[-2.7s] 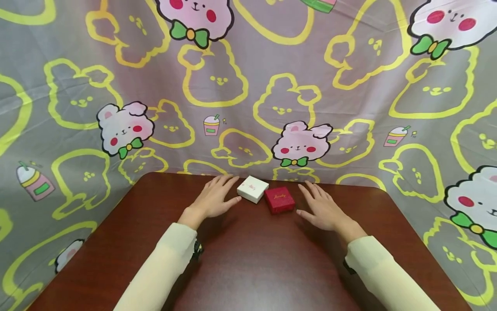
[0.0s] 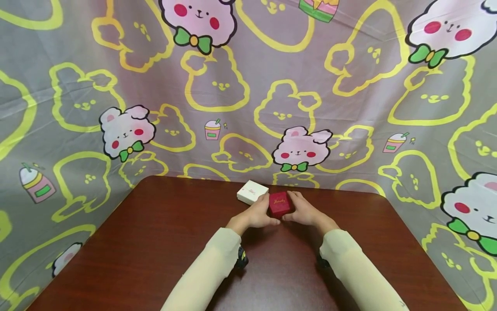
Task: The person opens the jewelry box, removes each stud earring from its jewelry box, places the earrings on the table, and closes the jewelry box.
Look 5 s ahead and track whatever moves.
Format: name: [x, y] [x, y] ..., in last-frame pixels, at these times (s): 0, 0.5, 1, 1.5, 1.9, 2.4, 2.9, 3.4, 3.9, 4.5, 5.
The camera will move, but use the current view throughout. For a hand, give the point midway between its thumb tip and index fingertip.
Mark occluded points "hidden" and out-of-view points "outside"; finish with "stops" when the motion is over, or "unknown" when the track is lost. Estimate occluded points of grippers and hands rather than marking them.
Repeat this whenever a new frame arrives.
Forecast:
red jewelry box lid with gold lettering: [280, 203] [279, 203] [280, 203] [279, 206] [280, 208] [279, 207] [280, 207] [278, 208] [275, 210] [274, 213] [272, 216]
red jewelry box base with black insert: [280, 213] [280, 213] [280, 214] [279, 216] [280, 218] [279, 218] [280, 218] [278, 220] [275, 222] [274, 225] [272, 228]
left hand: [276, 209] [277, 209] [277, 210] [274, 213] [272, 211] [271, 212] [270, 211] [269, 207] [267, 208] [265, 218] [262, 222]

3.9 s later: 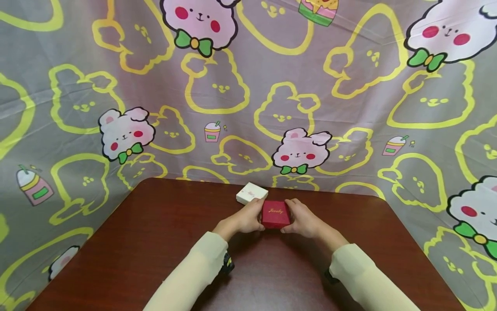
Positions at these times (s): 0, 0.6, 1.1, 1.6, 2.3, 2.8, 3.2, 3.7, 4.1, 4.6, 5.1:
red jewelry box lid with gold lettering: [275, 213] [274, 216] [272, 219] [268, 223] [267, 231] stops
red jewelry box base with black insert: [275, 225] [274, 228] [272, 231] [269, 236] [266, 244] [265, 244] [263, 244] [260, 244] [261, 243] [260, 244] hidden
left hand: [267, 211] [264, 221] [262, 224] [259, 228] [255, 235] stops
right hand: [282, 216] [280, 220] [280, 222] [279, 227] [276, 234] [272, 235] [265, 235] stops

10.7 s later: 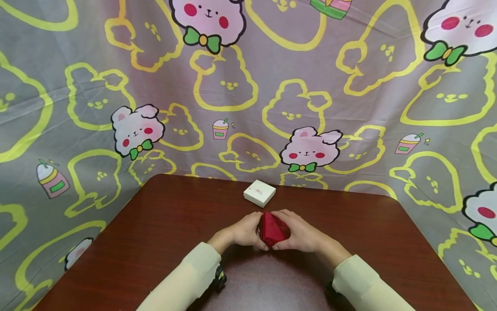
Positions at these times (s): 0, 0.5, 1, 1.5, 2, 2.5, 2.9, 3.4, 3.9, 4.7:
red jewelry box lid with gold lettering: [273, 229] [274, 231] [276, 231] [284, 231] [289, 233] [291, 232] [292, 232] [294, 226] [295, 222] [299, 216]

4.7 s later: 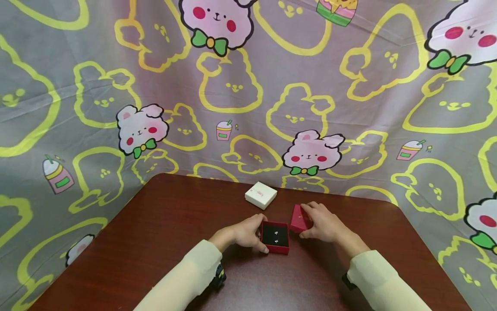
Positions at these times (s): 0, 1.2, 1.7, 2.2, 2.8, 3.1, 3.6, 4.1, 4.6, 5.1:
red jewelry box lid with gold lettering: [301, 219] [309, 215] stops
right hand: [301, 222] [310, 219] [310, 218] [310, 218] [308, 216] [304, 217] [294, 222] [286, 228] [281, 229] [277, 232]

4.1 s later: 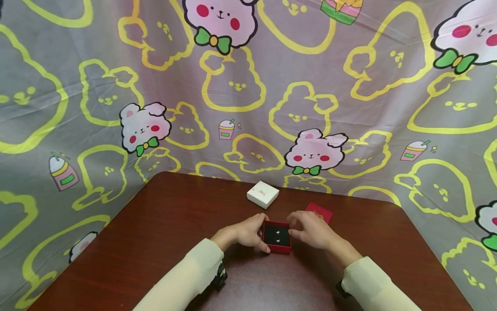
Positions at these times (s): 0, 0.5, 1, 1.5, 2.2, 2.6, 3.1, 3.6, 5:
right hand: [288, 228] [283, 229] [279, 232] [278, 235] [280, 236] [279, 235] [281, 234] [281, 233] [284, 239]

